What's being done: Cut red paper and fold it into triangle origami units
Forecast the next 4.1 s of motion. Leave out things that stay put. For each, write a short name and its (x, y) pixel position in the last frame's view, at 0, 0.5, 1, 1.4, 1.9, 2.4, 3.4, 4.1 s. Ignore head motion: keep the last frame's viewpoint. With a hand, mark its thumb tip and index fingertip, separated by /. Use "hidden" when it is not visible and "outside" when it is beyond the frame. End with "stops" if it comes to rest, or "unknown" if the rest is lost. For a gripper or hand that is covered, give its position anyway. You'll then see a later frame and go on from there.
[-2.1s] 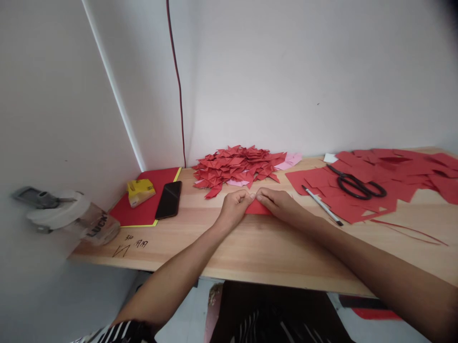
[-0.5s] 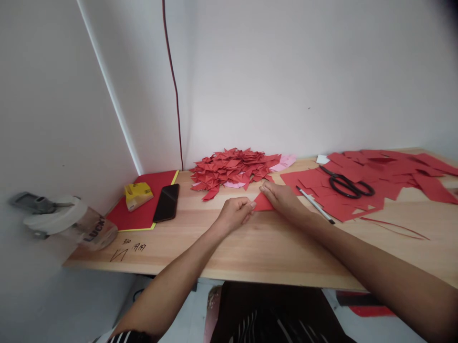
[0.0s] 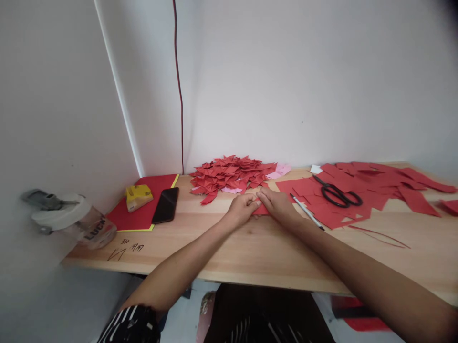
red folded paper piece: (260, 209) (258, 207) (254, 199) (254, 201) stops
left hand: (260, 202)/(255, 209) (257, 199)/(251, 209) (248, 192)/(248, 202) stops
right hand: (258, 195)/(263, 202) (255, 193)/(266, 204) (257, 191)/(253, 194) (258, 195)/(250, 194) (258, 197)/(249, 193) (258, 199)/(248, 193) (257, 200)/(248, 194) (256, 204)/(247, 194)

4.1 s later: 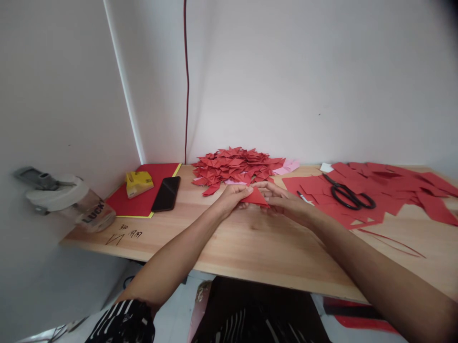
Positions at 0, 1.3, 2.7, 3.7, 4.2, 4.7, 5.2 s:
red folded paper piece: (256, 197) (248, 196) (250, 208) (246, 206) (247, 210) stops
left hand: (255, 189)/(251, 199) (252, 197)/(252, 199) (242, 215)/(244, 217) (239, 217)/(242, 218) (241, 222)/(243, 223) (243, 222)/(245, 223) (243, 224)/(247, 221)
right hand: (262, 199)/(252, 188) (259, 200)/(252, 200) (256, 211)/(252, 212) (253, 207)/(259, 212) (256, 208)/(261, 214) stops

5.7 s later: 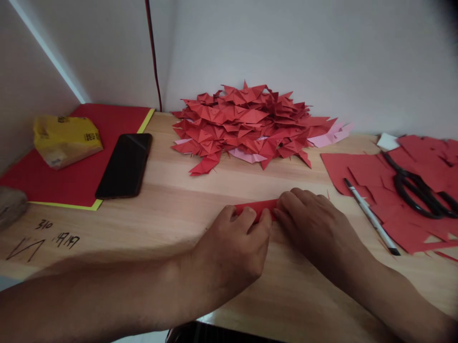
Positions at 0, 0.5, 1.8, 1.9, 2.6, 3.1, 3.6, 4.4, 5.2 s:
red folded paper piece: (260, 209) (264, 208) (267, 213) (267, 213) (270, 214) (271, 213) (266, 213) (265, 217) (269, 316)
left hand: (260, 239)/(269, 225) (262, 238)/(272, 222) (250, 243)/(264, 224) (251, 245)/(263, 224) (249, 248)/(261, 226) (251, 248)/(266, 224) (251, 248)/(262, 227) (248, 255)/(261, 228) outside
right hand: (280, 207)/(284, 219) (286, 205)/(289, 216) (269, 257)/(268, 223) (270, 258)/(269, 224) (250, 259)/(255, 215) (254, 255)/(258, 213) (260, 253)/(263, 213) (253, 255)/(256, 213) outside/(283, 309)

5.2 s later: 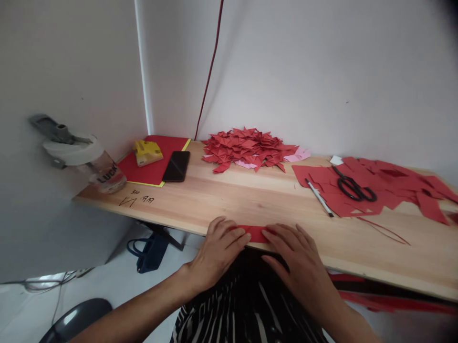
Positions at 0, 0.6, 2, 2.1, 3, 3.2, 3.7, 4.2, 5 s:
red folded paper piece: (255, 233) (255, 191) (240, 176) (246, 178) (262, 171) (259, 174) (255, 180) stops
left hand: (241, 248)/(252, 239) (254, 185)/(253, 191) (259, 178)/(254, 180) (263, 185)/(258, 186) (249, 174)/(249, 176) (247, 176)/(251, 175) (247, 181)/(254, 177) (253, 177)/(255, 178) (254, 187)/(255, 190)
right hand: (267, 253)/(263, 233) (261, 186)/(262, 196) (265, 174)/(255, 165) (261, 178)/(251, 172) (281, 164)/(285, 167) (282, 163)/(280, 164) (264, 181)/(262, 181) (265, 179)/(265, 182) (262, 189)/(261, 191)

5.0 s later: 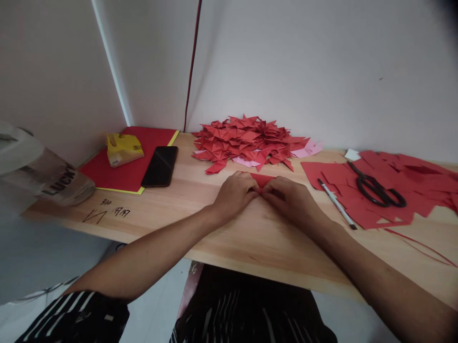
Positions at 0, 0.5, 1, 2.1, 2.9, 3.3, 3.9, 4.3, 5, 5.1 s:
red folded paper piece: (261, 181) (262, 184) (262, 187) (258, 186) (260, 186) (260, 185) (260, 186) (260, 185) (258, 191) (256, 191)
left hand: (257, 192)/(258, 196) (257, 196)/(257, 200) (257, 197)/(256, 200) (253, 204)/(258, 201) (251, 203)/(260, 199) (252, 202)/(259, 199) (253, 199)/(258, 200) (248, 195)/(254, 191) stops
right hand: (266, 194)/(266, 197) (267, 195)/(268, 200) (266, 197)/(270, 201) (267, 195)/(270, 199) (282, 210)/(266, 206) (279, 208)/(264, 202) (278, 202)/(269, 204) (266, 193)/(267, 196) (265, 188)/(268, 197) (264, 188)/(267, 196)

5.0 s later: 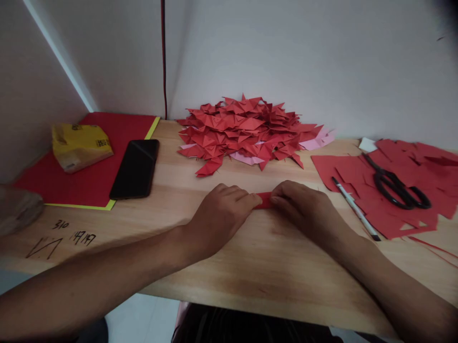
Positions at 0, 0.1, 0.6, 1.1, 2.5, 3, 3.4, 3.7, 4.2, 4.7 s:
red folded paper piece: (265, 200) (262, 199) (262, 208) (260, 206) (257, 207) (256, 207) (259, 207) (260, 207) (267, 203) (267, 204)
left hand: (254, 209)/(257, 207) (253, 209)/(257, 206) (253, 221)/(258, 223) (249, 220)/(257, 216) (252, 232)/(255, 223) (254, 234)/(257, 222) (252, 233)/(259, 216) (253, 235)/(257, 222) (249, 230)/(259, 213) (243, 230)/(258, 215)
right hand: (274, 196)/(277, 206) (271, 195)/(275, 204) (272, 201)/(277, 211) (269, 199)/(274, 207) (265, 200)/(273, 207) (264, 199)/(275, 205) (270, 195)/(271, 199) (266, 217)/(254, 196) (266, 243)/(257, 207) (263, 242)/(257, 208)

